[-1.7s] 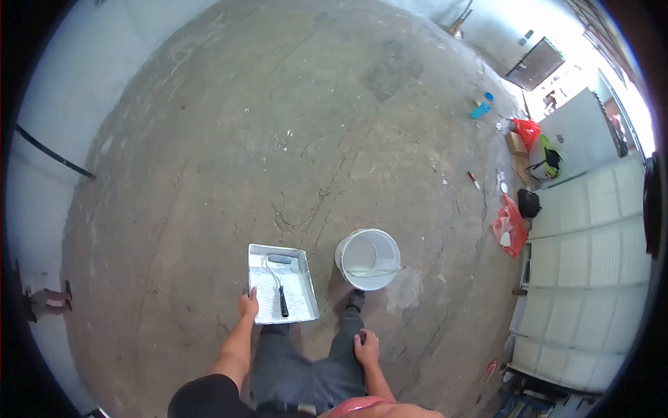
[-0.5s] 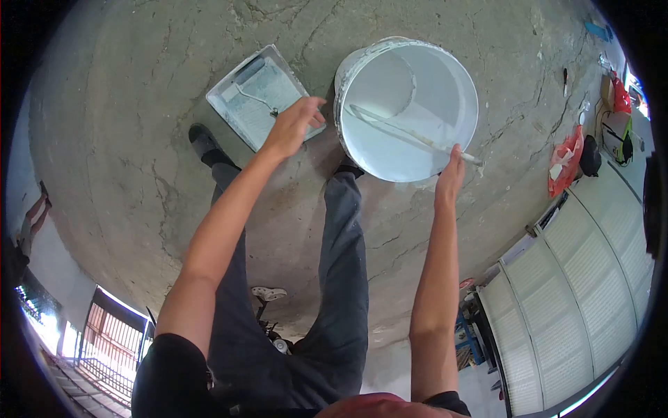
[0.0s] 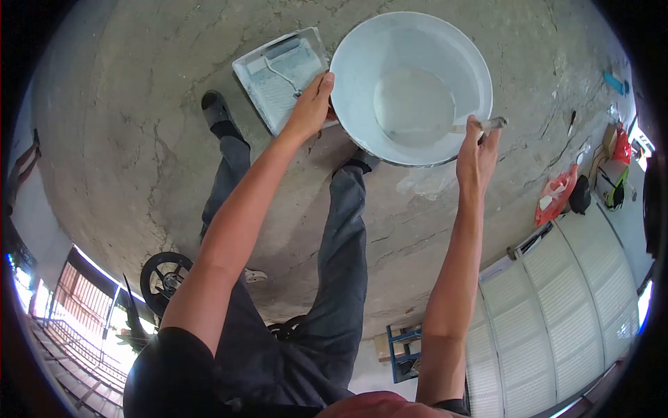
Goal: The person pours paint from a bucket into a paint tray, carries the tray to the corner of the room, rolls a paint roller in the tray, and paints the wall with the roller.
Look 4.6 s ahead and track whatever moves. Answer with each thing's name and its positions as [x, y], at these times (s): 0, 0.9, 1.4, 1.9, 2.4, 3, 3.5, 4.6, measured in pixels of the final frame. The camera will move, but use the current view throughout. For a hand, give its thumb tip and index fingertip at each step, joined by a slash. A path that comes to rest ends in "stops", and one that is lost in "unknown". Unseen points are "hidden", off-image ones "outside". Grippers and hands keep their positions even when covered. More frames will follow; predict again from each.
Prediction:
large white paint bucket: [411, 90] [323, 91] [323, 84] [323, 80] [328, 79] [331, 78] [340, 79] [463, 114]
paint-covered stirring stick: [478, 125] [369, 25] [336, 5] outside outside outside outside [466, 154]
left hand: [330, 75]/[336, 78] [258, 96]/[275, 113] [255, 85]/[268, 105] [253, 83]/[266, 103] [253, 85]/[268, 102] [251, 85]/[264, 101] [253, 88]/[266, 102] [411, 100]/[398, 85]
right hand: [472, 118]/[483, 121] [338, 39]/[382, 46] [326, 15]/[370, 22] [310, 6]/[354, 16] [306, 4]/[350, 13] [299, 0]/[331, 14] [299, 1]/[332, 10] [491, 174]/[493, 178]

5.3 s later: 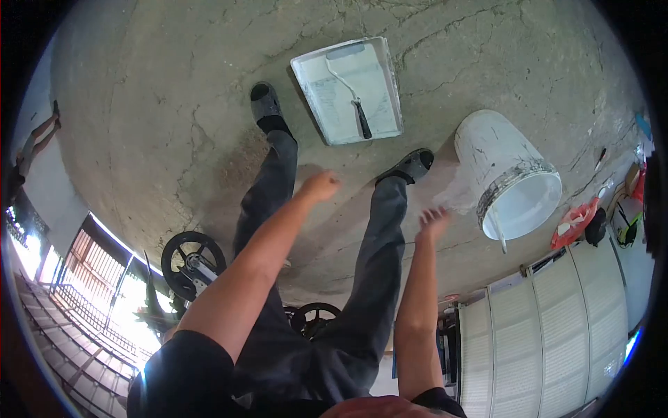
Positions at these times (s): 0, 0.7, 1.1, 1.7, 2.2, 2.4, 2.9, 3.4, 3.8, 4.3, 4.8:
white paint tray: [348, 91] [352, 92] [345, 93] [350, 123] [324, 35] hidden hidden hidden hidden hidden hidden
small paint roller with black handle: [353, 94] [355, 95] [348, 96] [347, 129] [306, 48] hidden hidden hidden hidden hidden hidden
left hand: [340, 181]/[335, 175] [298, 99]/[314, 113] [295, 96]/[306, 109] [260, 138]/[278, 159] [40, 306]/[126, 232] unknown
right hand: [447, 213]/[440, 209] [385, 111]/[396, 111] [383, 120]/[401, 116] [419, 217]/[435, 198] [554, 262]/[542, 247] [591, 240]/[579, 229] unknown

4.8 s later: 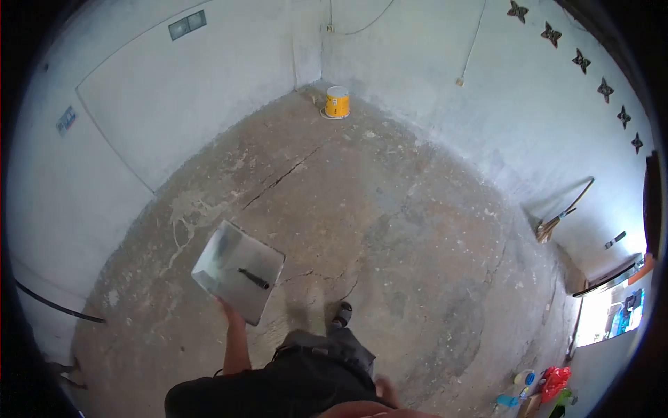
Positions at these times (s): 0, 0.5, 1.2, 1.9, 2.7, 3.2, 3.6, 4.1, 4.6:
white paint tray: [238, 272] [284, 173] [315, 90] [309, 55] [288, 52] [286, 83] [282, 83] [282, 77] [285, 73]
small paint roller with black handle: [239, 270] [277, 188] [309, 110] [306, 73] [288, 65] [286, 89] [280, 89] [278, 87] [279, 84]
clear plastic wrapper: hidden hidden [316, 97] [316, 97] [316, 97] [316, 97] [316, 97] [317, 105] [320, 110]
left hand: [216, 297]/[226, 294] [254, 195]/[262, 205] [292, 108]/[295, 119] [298, 70]/[299, 79] [289, 61]/[290, 68] [288, 84]/[288, 90] [283, 87]/[283, 92] [282, 89]/[284, 93] [286, 86]/[289, 90]
right hand: [378, 368]/[374, 373] [429, 231]/[428, 230] [381, 194]/[380, 201] [378, 104]/[379, 105] [341, 56]/[343, 59] [314, 89]/[314, 90] [313, 98]/[314, 98] [316, 104]/[319, 104] [319, 111]/[319, 113]

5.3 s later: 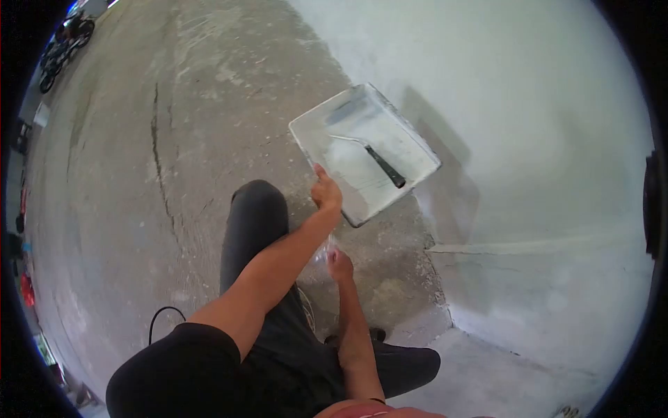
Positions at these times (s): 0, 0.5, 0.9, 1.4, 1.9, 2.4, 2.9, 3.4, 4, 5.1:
white paint tray: [364, 153] [369, 141] [381, 149] [377, 202] [394, 222] [396, 239] [364, 244] [362, 233] stops
small paint roller with black handle: [366, 145] [372, 151] [373, 171] [362, 213] [376, 230] [377, 238] [377, 238] [374, 235] [351, 209] [333, 195]
clear plastic wrapper: [325, 252] [326, 174] [328, 112] stops
left hand: [317, 163]/[330, 186] [324, 154]/[330, 181] [329, 166]/[331, 193] [323, 219]/[327, 242] [375, 261]/[372, 276] [372, 301]/[369, 296] [469, 185]/[464, 171] [430, 130]/[419, 127] [427, 117]/[418, 112] [402, 123]/[399, 116]
right hand: [326, 257]/[331, 248] [390, 287]/[402, 278] [426, 243]/[447, 243] [413, 244]/[433, 241] [402, 250]/[425, 246] [434, 273]/[450, 264] [371, 282]/[379, 281] [397, 250]/[399, 246] [373, 240]/[383, 231] [326, 204]/[335, 193]

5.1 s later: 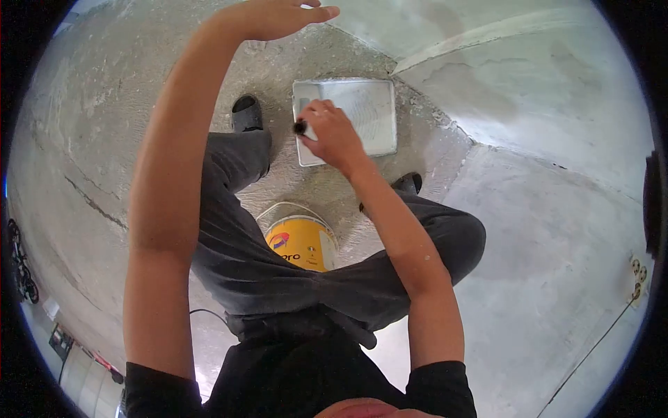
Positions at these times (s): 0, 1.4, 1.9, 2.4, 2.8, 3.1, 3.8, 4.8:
small paint roller with black handle: [302, 124] [363, 140] [343, 144] [331, 143] [331, 145] [336, 146] [368, 141] [331, 149]
right hand: [303, 137]/[303, 123] [395, 150]/[391, 139] [373, 150]/[369, 139] [360, 148]/[355, 138] [358, 150]/[355, 140] [364, 154]/[362, 142] [399, 151]/[396, 139] [359, 156]/[357, 145]

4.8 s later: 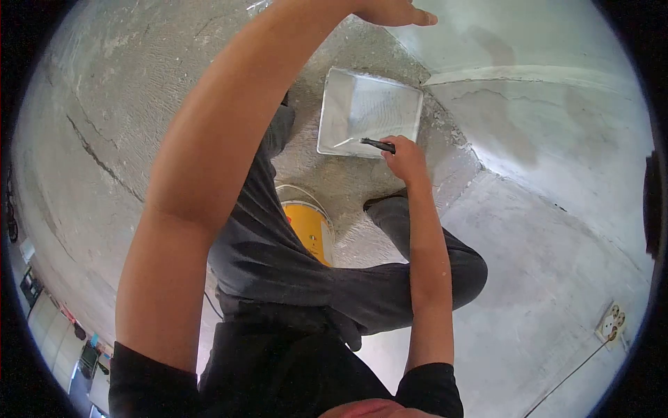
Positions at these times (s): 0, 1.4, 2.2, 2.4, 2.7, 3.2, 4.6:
small paint roller with black handle: [359, 140] [387, 139] [392, 133] [393, 130] [391, 130] [384, 130] [386, 145]
right hand: [384, 154]/[384, 143] [401, 162]/[404, 159] [399, 155]/[403, 151] [401, 153]/[404, 151] [398, 153]/[401, 150] [393, 152]/[396, 148] [391, 166]/[398, 166]

